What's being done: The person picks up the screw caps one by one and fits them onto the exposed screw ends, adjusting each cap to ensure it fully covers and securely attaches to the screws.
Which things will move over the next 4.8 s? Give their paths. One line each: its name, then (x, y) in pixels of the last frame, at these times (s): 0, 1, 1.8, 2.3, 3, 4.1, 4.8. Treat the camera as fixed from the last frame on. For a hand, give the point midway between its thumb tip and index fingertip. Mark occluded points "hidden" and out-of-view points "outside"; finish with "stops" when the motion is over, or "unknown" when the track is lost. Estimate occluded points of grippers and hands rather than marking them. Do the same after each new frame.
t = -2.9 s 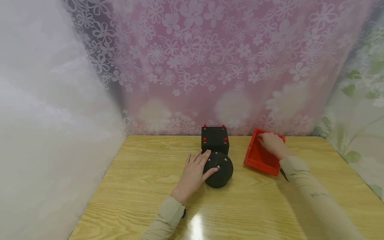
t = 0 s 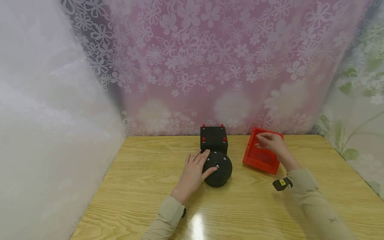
small red screw cap: hidden (240, 142) (222, 145) (217, 149) stops
right hand: (259, 136) (243, 140) (226, 143) (221, 148) (219, 149) (227, 141) (245, 130)

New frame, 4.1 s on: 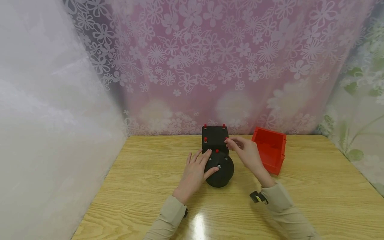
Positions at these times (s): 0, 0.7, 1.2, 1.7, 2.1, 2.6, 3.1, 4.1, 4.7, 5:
right hand: (229, 141) (247, 131) (261, 124) (263, 128) (263, 136) (264, 141) (267, 142) (261, 144) (261, 137) (258, 134)

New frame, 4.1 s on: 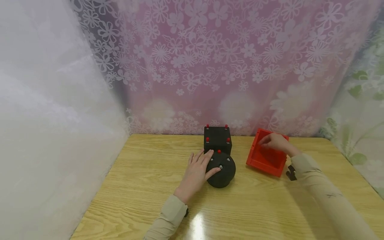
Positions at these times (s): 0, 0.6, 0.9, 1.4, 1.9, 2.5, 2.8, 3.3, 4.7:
small red screw cap: hidden hidden (258, 137) (254, 137) (242, 138) (227, 143) (219, 148) (215, 155) (212, 157)
right hand: (264, 145) (263, 139) (261, 135) (258, 136) (246, 137) (231, 141) (223, 146) (218, 154) (215, 156)

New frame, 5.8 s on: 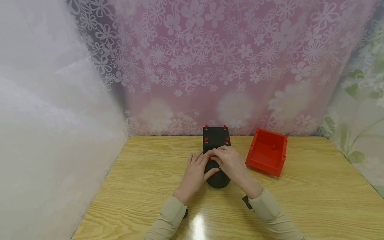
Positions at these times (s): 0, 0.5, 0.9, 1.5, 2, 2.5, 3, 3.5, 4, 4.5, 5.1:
right hand: (213, 157) (214, 155) (220, 150) (242, 138) (261, 129) (269, 134) (272, 143) (272, 145) (272, 145) (266, 143) (266, 134)

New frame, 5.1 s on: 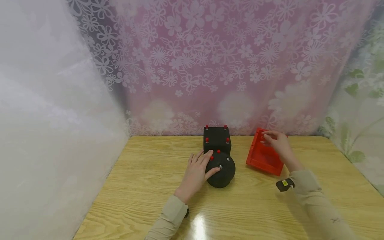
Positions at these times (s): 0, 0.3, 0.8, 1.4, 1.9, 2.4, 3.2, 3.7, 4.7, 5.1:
small red screw cap: (263, 135) (263, 136) (256, 139) (241, 145) (232, 153) (229, 157) stops
right hand: (266, 134) (267, 135) (259, 138) (245, 143) (236, 150) (234, 155) (233, 157) (232, 157) (251, 139) (265, 136)

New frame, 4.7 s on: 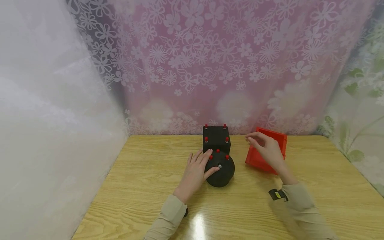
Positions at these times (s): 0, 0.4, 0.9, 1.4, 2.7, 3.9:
right hand: (250, 139) (264, 136) (275, 144) (273, 146) (272, 146) (262, 139)

